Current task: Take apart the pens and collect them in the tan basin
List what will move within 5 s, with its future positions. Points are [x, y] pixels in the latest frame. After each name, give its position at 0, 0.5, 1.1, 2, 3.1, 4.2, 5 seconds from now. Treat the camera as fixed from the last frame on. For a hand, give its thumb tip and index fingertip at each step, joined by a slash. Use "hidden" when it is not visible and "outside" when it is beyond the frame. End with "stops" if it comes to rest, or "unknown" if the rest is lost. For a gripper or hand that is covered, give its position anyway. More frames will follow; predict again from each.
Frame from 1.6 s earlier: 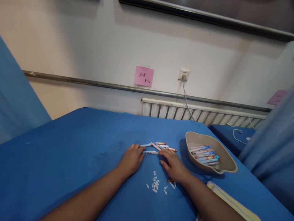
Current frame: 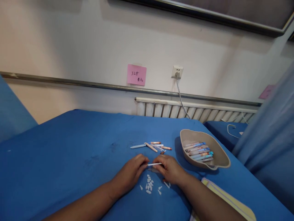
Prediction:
thin white pen refill: [153, 165] [157, 152] [161, 152] [163, 151] [155, 163] [156, 163] [149, 147]
grey lower pen barrel: [156, 171] [157, 172] [146, 159] [144, 153] [144, 163] [147, 165] [144, 153]
left hand: [148, 165]/[150, 166] [151, 169]/[154, 162] [148, 161]/[147, 161] [144, 152]/[141, 154] [150, 165]/[147, 164] [151, 168]/[153, 169] [147, 156]/[146, 155]
right hand: [154, 166]/[152, 167] [163, 149]/[161, 153] [166, 149]/[164, 152] [166, 150]/[164, 152] [155, 166]/[152, 159] [155, 169]/[155, 149] [168, 155]/[162, 151]

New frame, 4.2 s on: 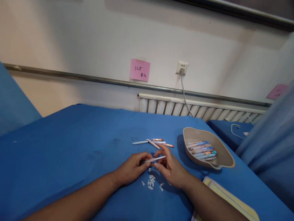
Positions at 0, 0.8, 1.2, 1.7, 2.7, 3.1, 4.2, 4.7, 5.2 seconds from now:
thin white pen refill: [158, 159] [151, 143] [152, 143] [153, 146] [152, 157] [151, 159] [152, 158] [143, 140] [144, 140]
grey lower pen barrel: [149, 161] [146, 149] [146, 149] [146, 150] [145, 158] [145, 159] [142, 158] [137, 145] [138, 146]
peach printed upper pen barrel: [169, 145] [166, 147] [168, 149] [167, 145] [162, 155] [161, 157] [163, 157] [169, 150] [163, 165]
left hand: [152, 164]/[154, 165] [149, 152]/[148, 151] [149, 153]/[148, 152] [148, 153]/[149, 151] [151, 160]/[154, 160] [151, 161]/[153, 161] [150, 160]/[150, 161] [141, 145]/[141, 144] [142, 145]/[142, 145]
right hand: [157, 165]/[157, 146] [169, 152]/[164, 147] [170, 150]/[167, 147] [169, 144]/[165, 146] [160, 157]/[158, 156] [160, 159]/[158, 160] [161, 156]/[161, 158] [165, 149]/[165, 150] [163, 152]/[158, 148]

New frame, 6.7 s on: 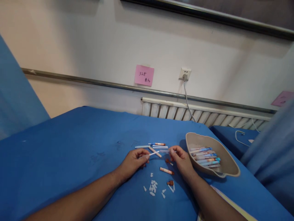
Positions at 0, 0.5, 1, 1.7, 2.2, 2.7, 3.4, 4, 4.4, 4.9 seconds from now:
thin white pen refill: [153, 153] [155, 162] hidden hidden hidden hidden hidden hidden hidden hidden
grey lower pen barrel: [146, 157] [147, 163] [149, 164] [149, 162] [152, 160] [151, 159] [154, 158] [156, 161] [155, 162] [187, 142]
grey upper pen barrel: [167, 150] [164, 161] [162, 162] [162, 162] [162, 161] [165, 160] [165, 155] [167, 156] [166, 155] [202, 137]
left hand: [151, 157]/[151, 157] [153, 166]/[155, 165] [154, 165]/[155, 167] [154, 164]/[156, 166] [152, 160]/[152, 162] [152, 160]/[152, 161] [152, 161]/[152, 162] [154, 163]/[155, 163] [156, 165]/[156, 165] [187, 144]/[185, 145]
right hand: [171, 150]/[169, 152] [161, 163]/[160, 163] [161, 165]/[159, 163] [160, 165]/[159, 162] [161, 163]/[159, 163] [161, 161]/[160, 163] [165, 156]/[163, 155] [161, 158]/[162, 158] [158, 162]/[160, 157] [159, 156]/[155, 150]

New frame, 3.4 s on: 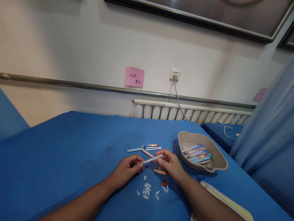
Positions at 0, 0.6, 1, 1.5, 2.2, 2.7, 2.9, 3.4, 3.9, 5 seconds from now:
grey lower pen barrel: [147, 161] [149, 164] [149, 165] [179, 142] hidden hidden hidden hidden hidden hidden
grey upper pen barrel: [158, 157] [160, 158] [159, 158] [190, 137] hidden hidden hidden hidden hidden hidden
thin white pen refill: [153, 149] [153, 149] [153, 149] [153, 149] [153, 149] [153, 149] [153, 149] [153, 156] [153, 159] [157, 155]
left hand: [146, 165]/[145, 165] [147, 166]/[149, 166] [149, 169]/[149, 169] [179, 144]/[177, 145] [192, 146]/[192, 145] [129, 155]/[130, 155] [130, 153]/[132, 149] [134, 160]/[139, 153] [132, 155]/[135, 153] [134, 157]/[137, 154]
right hand: [158, 158]/[156, 157] [154, 161]/[155, 161] [151, 165]/[153, 160] [153, 158]/[148, 153] [153, 164]/[145, 161] [161, 154]/[159, 153] [162, 156]/[158, 153] [158, 161]/[156, 156] [162, 163]/[159, 162] [162, 154]/[162, 157]

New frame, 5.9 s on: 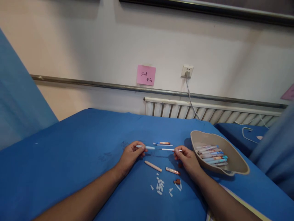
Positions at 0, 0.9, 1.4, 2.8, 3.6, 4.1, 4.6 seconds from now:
light blue lower pen barrel: [146, 147] [156, 160] [156, 160] [155, 156] stops
thin white pen refill: [170, 150] hidden hidden [169, 152] hidden hidden [172, 162]
peach lower pen barrel: [153, 166] [153, 166] [153, 166] [150, 154] [157, 160] [156, 162] [160, 167]
left hand: [146, 146]/[145, 148] [158, 163]/[156, 161] [158, 162]/[156, 160] [151, 154]/[151, 156] [155, 160]/[156, 159] [158, 164]/[157, 163] [162, 170]/[164, 171]
right hand: [175, 149]/[175, 153] [168, 159]/[167, 173] [167, 159]/[168, 171] [177, 149]/[179, 160] [169, 157]/[169, 170] [167, 160]/[168, 174] [165, 163]/[169, 171]

